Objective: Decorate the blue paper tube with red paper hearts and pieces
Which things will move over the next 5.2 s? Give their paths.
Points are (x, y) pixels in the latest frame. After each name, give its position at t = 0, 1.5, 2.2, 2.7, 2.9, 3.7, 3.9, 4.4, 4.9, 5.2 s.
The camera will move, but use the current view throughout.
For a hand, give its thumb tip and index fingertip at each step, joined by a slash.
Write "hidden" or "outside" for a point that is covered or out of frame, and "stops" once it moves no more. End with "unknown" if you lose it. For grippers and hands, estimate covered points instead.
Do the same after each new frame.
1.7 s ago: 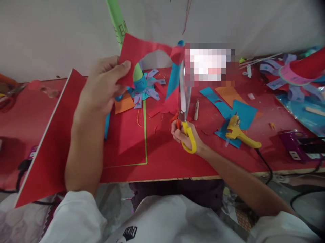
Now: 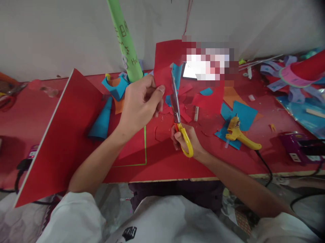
scissors with yellow and red handles: (179, 123) (137, 137) (140, 133) (135, 134) stops
red paper with a heart-shaped cutout: (190, 51) (171, 106) (191, 120) (190, 118) (186, 123) (183, 121) (184, 121) (183, 121) (179, 118) (177, 120)
left hand: (171, 85)/(157, 99) (154, 83)/(162, 89) (164, 150)/(171, 147) (178, 115)/(176, 115) (154, 100)/(152, 106) (166, 123)/(155, 113) (169, 123)/(161, 114) (169, 120)/(169, 121) (176, 118)/(169, 108) (177, 119)/(175, 117)
right hand: (175, 133)/(174, 136) (161, 114)/(164, 98) (205, 99)/(199, 103) (201, 103)/(195, 107) (198, 104)/(194, 109) (201, 106)/(199, 110) (194, 110)/(196, 110) (191, 117)/(190, 116) (186, 116)/(187, 113) (181, 119)/(184, 116)

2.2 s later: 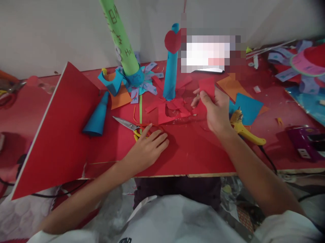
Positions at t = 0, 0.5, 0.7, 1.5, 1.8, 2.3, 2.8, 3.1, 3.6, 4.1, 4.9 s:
red paper with a heart-shaped cutout: (187, 113) (186, 112) (183, 117) (179, 115) (180, 116) (179, 115) (175, 111) (172, 114) (173, 113) (175, 111) (173, 114)
left hand: (160, 146)/(167, 143) (173, 108)/(172, 109) (149, 93)/(147, 100) (163, 118)/(152, 108) (166, 118)/(158, 109) (164, 114)/(164, 115) (171, 112)/(165, 101) (171, 113)/(171, 111) (176, 117)/(175, 118) (174, 115)/(173, 110) (173, 115)/(173, 115)
right hand: (202, 90)/(196, 95) (198, 94)/(192, 100) (195, 96)/(191, 102) (197, 98)/(196, 102) (190, 102)/(192, 103) (186, 110)/(186, 109) (181, 109)/(184, 107) (177, 112)/(180, 110) (176, 113)/(181, 112) (181, 108)/(183, 109) (174, 113)/(175, 114)

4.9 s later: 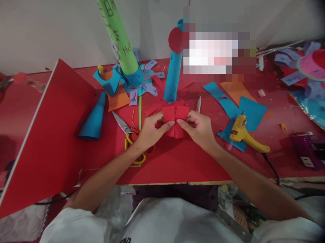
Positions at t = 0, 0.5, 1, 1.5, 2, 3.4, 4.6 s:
red paper with a heart-shaped cutout: (176, 119) (176, 120) (176, 121) (176, 124) (178, 127) (174, 109) (177, 112)
left hand: (176, 121)/(175, 120) (176, 122)/(177, 119) (177, 123)/(177, 121) (176, 128)/(177, 127) (181, 132)/(179, 126) (166, 111)/(159, 120) (167, 115)/(163, 122)
right hand: (177, 119)/(177, 119) (177, 121)/(176, 119) (176, 121)/(175, 118) (177, 122)/(178, 120) (181, 117)/(186, 119) (186, 111)/(186, 109) (182, 115)/(183, 111)

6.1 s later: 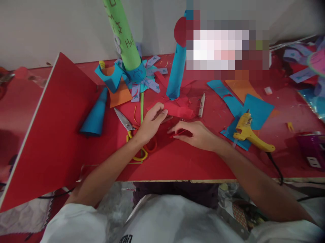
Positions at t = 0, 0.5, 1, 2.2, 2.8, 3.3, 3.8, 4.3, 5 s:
left hand: (171, 110)/(162, 116) (172, 116)/(165, 120) (173, 116)/(166, 120) (170, 112)/(167, 117) (169, 112)/(166, 119) (174, 115)/(170, 122) (172, 111)/(167, 117) (177, 112)/(169, 113) (174, 113)/(165, 122)
right hand: (173, 136)/(173, 136) (174, 139)/(176, 139) (174, 139)/(176, 139) (185, 112)/(183, 114) (185, 112)/(186, 109) (184, 112)/(185, 109) (187, 110)/(185, 107) (188, 109)/(187, 107) (185, 110)/(185, 111)

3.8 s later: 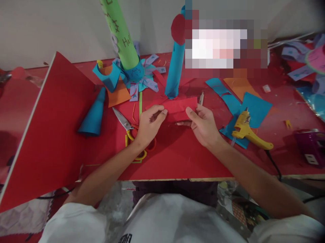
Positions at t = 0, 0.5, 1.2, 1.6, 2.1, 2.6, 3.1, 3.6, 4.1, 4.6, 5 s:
left hand: (170, 110)/(165, 116) (175, 111)/(167, 112) (173, 112)/(164, 121) (174, 111)/(164, 118) (170, 108)/(158, 122) (172, 111)/(162, 121) (170, 110)/(158, 122) (177, 115)/(163, 124) (177, 116)/(171, 119) (175, 117)/(167, 123) (180, 119)/(174, 122)
right hand: (185, 109)/(183, 106) (187, 108)/(185, 106) (184, 109)/(184, 110) (184, 108)/(185, 114) (186, 108)/(188, 117) (186, 107)/(187, 117) (186, 108)/(189, 121) (178, 115)/(178, 114) (179, 116)/(179, 116) (178, 117)/(178, 119) (182, 113)/(182, 117)

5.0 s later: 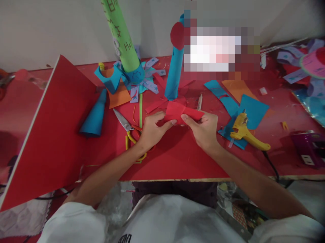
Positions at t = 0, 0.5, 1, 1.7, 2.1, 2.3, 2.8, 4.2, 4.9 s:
red paper with a heart-shaped cutout: (182, 113) (184, 112) (184, 112) (182, 113) (182, 113) (181, 114) (178, 113) (180, 122) (178, 120)
left hand: (179, 120)/(173, 123) (175, 118)/(172, 121) (174, 118)/(169, 124) (176, 116)/(164, 124) (177, 118)/(165, 124) (177, 117)/(165, 124) (173, 113)/(160, 123) (178, 124)/(174, 115) (181, 122)/(177, 118)
right hand: (181, 115)/(181, 118) (184, 112)/(184, 115) (183, 112)/(184, 115) (180, 115)/(180, 114) (180, 114)/(180, 113) (180, 114)/(180, 113) (185, 109)/(184, 115) (178, 122)/(178, 123) (180, 113)/(182, 118)

